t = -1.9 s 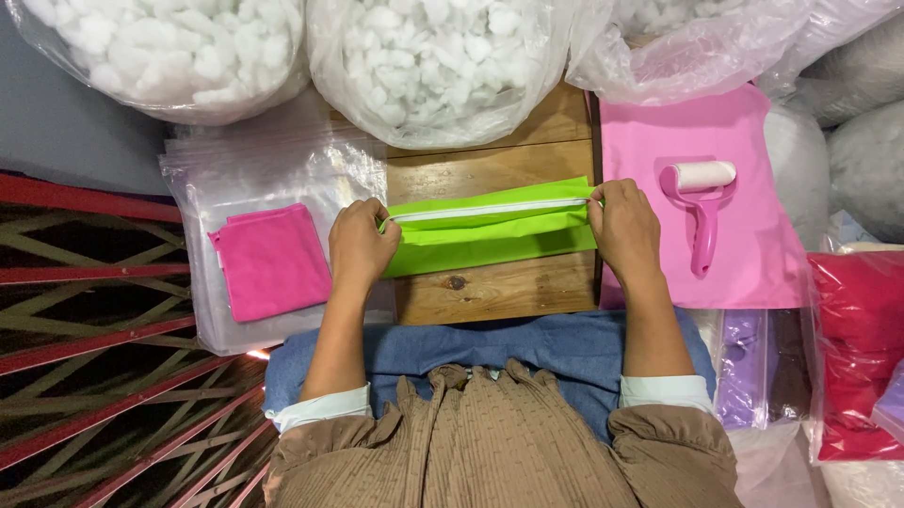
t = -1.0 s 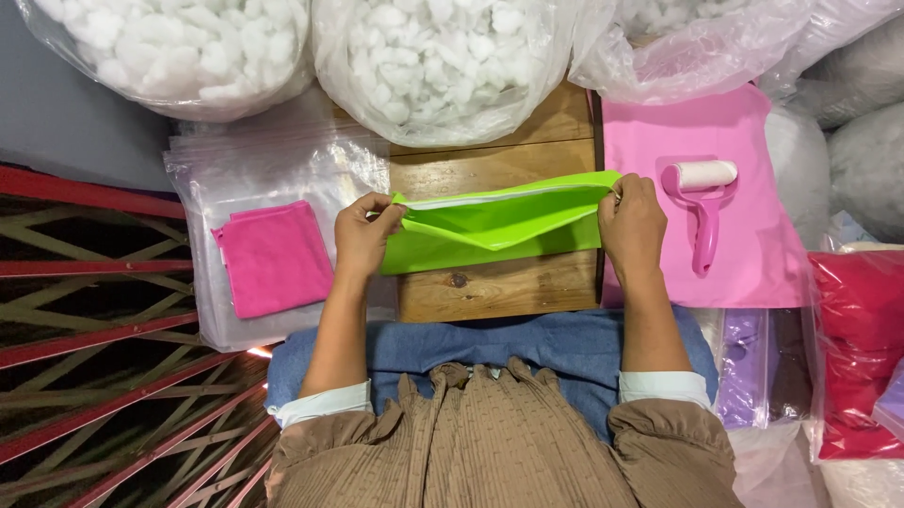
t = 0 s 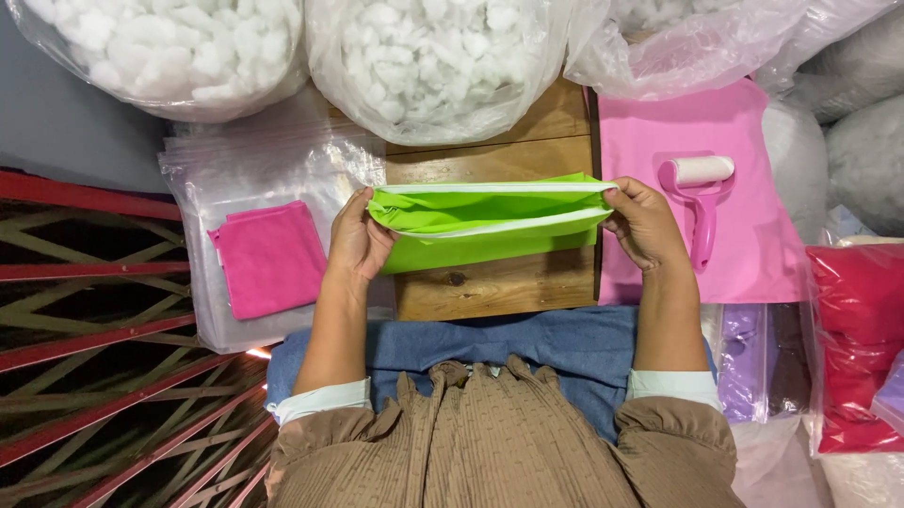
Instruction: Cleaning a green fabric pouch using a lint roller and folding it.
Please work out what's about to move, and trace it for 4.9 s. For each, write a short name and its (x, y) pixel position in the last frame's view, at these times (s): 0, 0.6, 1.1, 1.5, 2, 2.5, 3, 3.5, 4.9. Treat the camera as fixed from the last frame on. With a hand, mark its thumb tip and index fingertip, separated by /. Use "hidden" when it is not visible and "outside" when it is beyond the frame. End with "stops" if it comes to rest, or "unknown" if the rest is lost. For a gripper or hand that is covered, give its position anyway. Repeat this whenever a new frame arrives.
left hand: (370, 190)/(371, 199) (384, 193)/(383, 198) (398, 224)/(385, 202) (393, 206)/(390, 202) (371, 193)/(374, 199) (370, 190)/(370, 195) (399, 203)/(376, 186) (385, 228)/(375, 214) (396, 256)/(393, 240)
right hand: (604, 191)/(604, 194) (633, 178)/(620, 167) (607, 207)/(626, 159) (585, 213)/(605, 169) (594, 194)/(602, 187) (625, 185)/(616, 182) (604, 218)/(622, 162) (598, 197)/(605, 171) (585, 200)/(589, 187)

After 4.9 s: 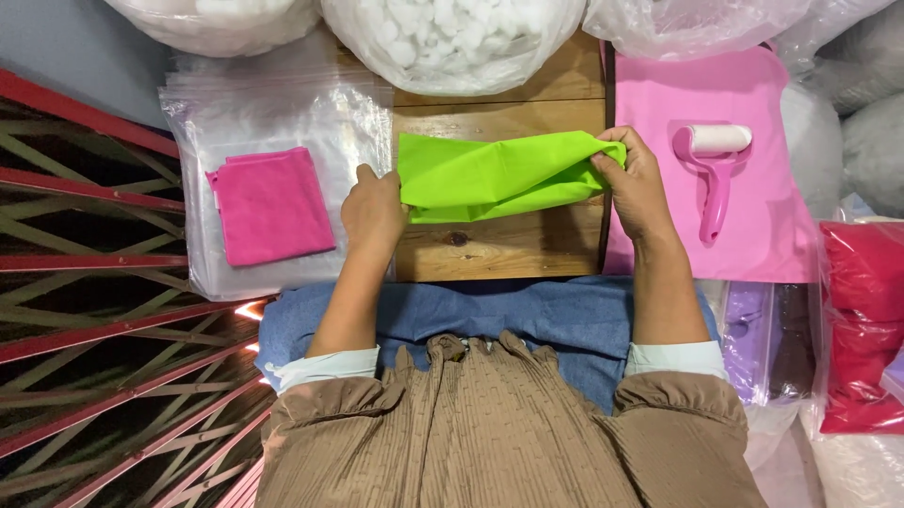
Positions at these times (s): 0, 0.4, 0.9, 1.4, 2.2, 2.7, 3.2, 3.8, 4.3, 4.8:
green fabric pouch: (506, 175) (505, 175) (500, 180) (494, 177) (491, 176) (491, 178) (490, 179) (531, 192) (538, 204) (552, 190)
left hand: (396, 206)/(394, 189) (412, 208)/(400, 183) (485, 214)/(476, 177) (505, 218)/(495, 179) (490, 202)/(488, 193) (499, 204)/(494, 180) (492, 209)/(497, 186) (441, 203)/(445, 190) (452, 211)/(445, 191) (457, 188)/(465, 184)
right hand: (595, 155)/(600, 141) (592, 157)/(597, 141) (545, 187)/(547, 165) (512, 208)/(511, 185) (517, 204)/(518, 175) (519, 203)/(521, 182) (514, 204)/(518, 195) (601, 171)/(605, 172) (607, 183)/(609, 184) (639, 153)/(642, 159)

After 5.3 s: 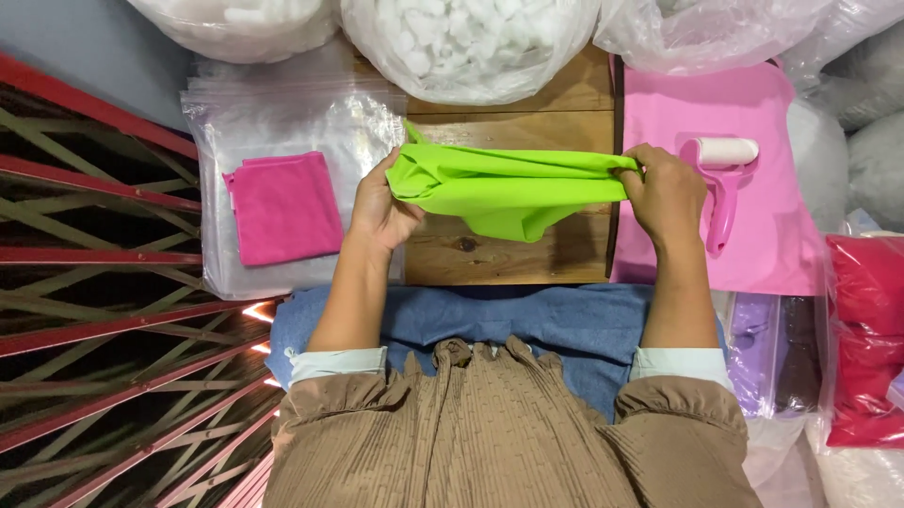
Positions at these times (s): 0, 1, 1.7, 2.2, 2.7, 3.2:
green fabric pouch: (508, 185) (535, 184) (523, 151) (506, 167) (514, 181) (525, 169)
left hand: (404, 153)/(424, 151) (411, 160)/(421, 162) (400, 180)/(391, 154) (402, 191)/(412, 174) (439, 192)/(433, 159) (416, 178)/(416, 160)
right hand: (627, 170)/(627, 163) (667, 140)/(654, 128) (650, 138)/(659, 135) (604, 173)/(600, 166) (599, 160)/(592, 150) (647, 165)/(641, 142)

